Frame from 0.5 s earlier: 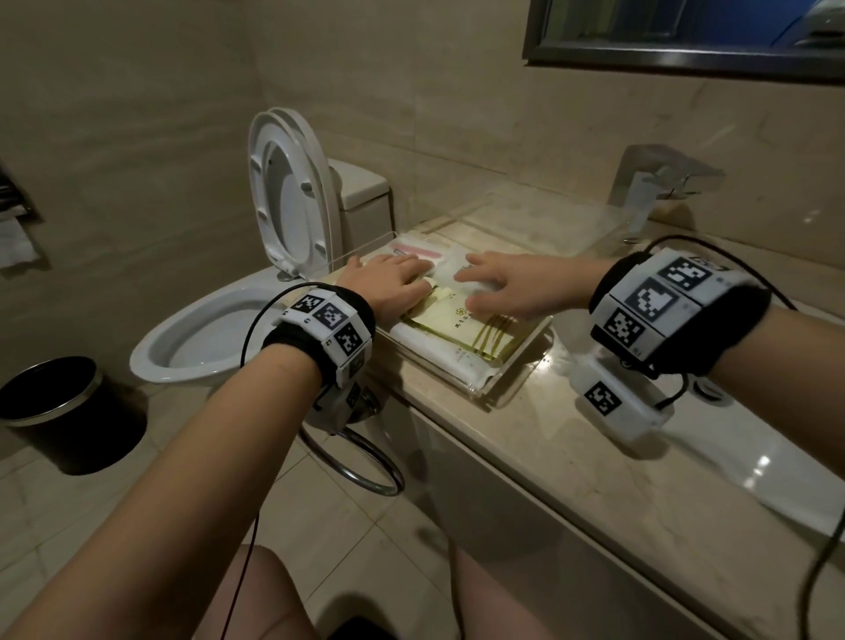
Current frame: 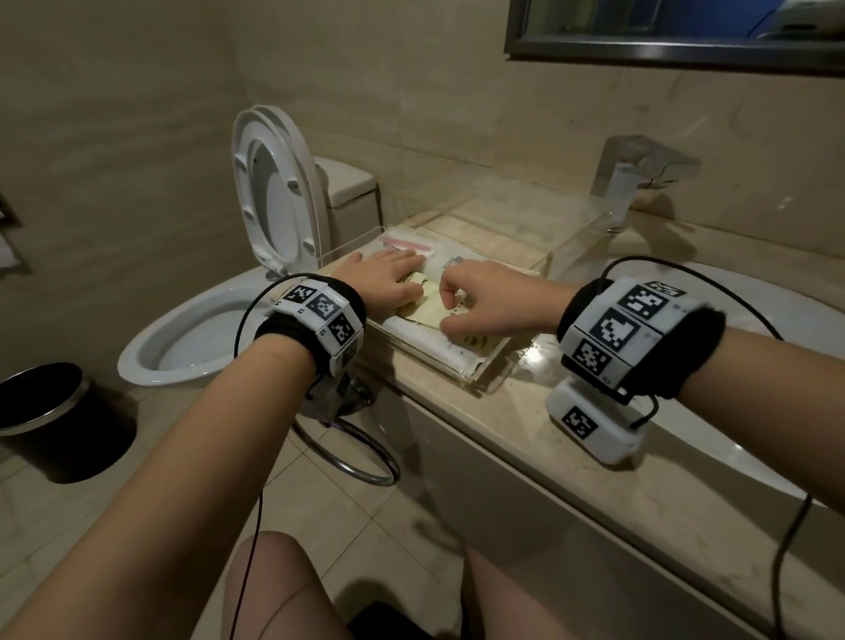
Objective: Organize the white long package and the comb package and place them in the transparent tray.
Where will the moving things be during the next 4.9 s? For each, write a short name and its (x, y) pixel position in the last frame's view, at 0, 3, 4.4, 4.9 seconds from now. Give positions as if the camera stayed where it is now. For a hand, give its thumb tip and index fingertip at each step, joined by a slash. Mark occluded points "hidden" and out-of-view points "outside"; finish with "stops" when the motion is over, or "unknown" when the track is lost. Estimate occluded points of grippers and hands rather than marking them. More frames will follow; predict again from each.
transparent lidded tray of toiletry packets: (438, 303) (430, 296) (440, 271) (444, 266)
left hand: (415, 288)/(424, 254) (329, 294)/(307, 286) (352, 261)/(317, 253) (364, 262)/(332, 256)
right hand: (437, 324)/(445, 308) (526, 296)/(517, 306) (514, 286)/(510, 279) (514, 289)/(517, 280)

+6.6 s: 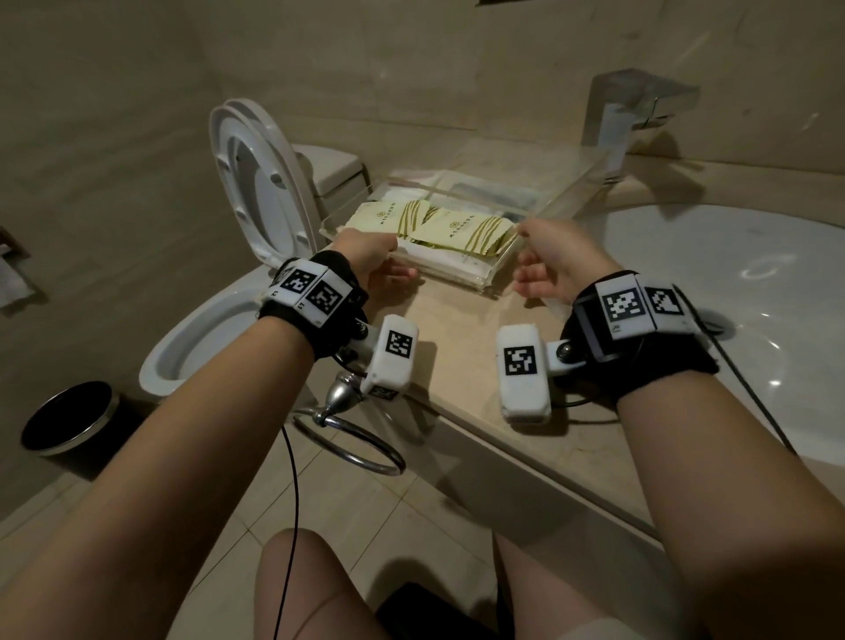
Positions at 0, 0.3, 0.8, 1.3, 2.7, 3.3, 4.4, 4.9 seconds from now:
transparent lidded tray of toiletry packets: (442, 226) (442, 228) (445, 228) (446, 227) (430, 225) (439, 213) (470, 192) (484, 183)
left hand: (393, 247)/(394, 259) (373, 229)/(354, 234) (416, 228)/(397, 210) (423, 233)/(399, 211) (361, 223)/(378, 229) (364, 178)/(396, 204) (418, 160)/(437, 180) (444, 149)/(450, 179)
right hand: (517, 236)/(502, 249) (483, 207)/(486, 207) (462, 251)/(455, 230) (463, 256)/(458, 232) (440, 266)/(440, 263) (465, 265)/(475, 260) (488, 237)/(486, 188) (504, 217)/(497, 194)

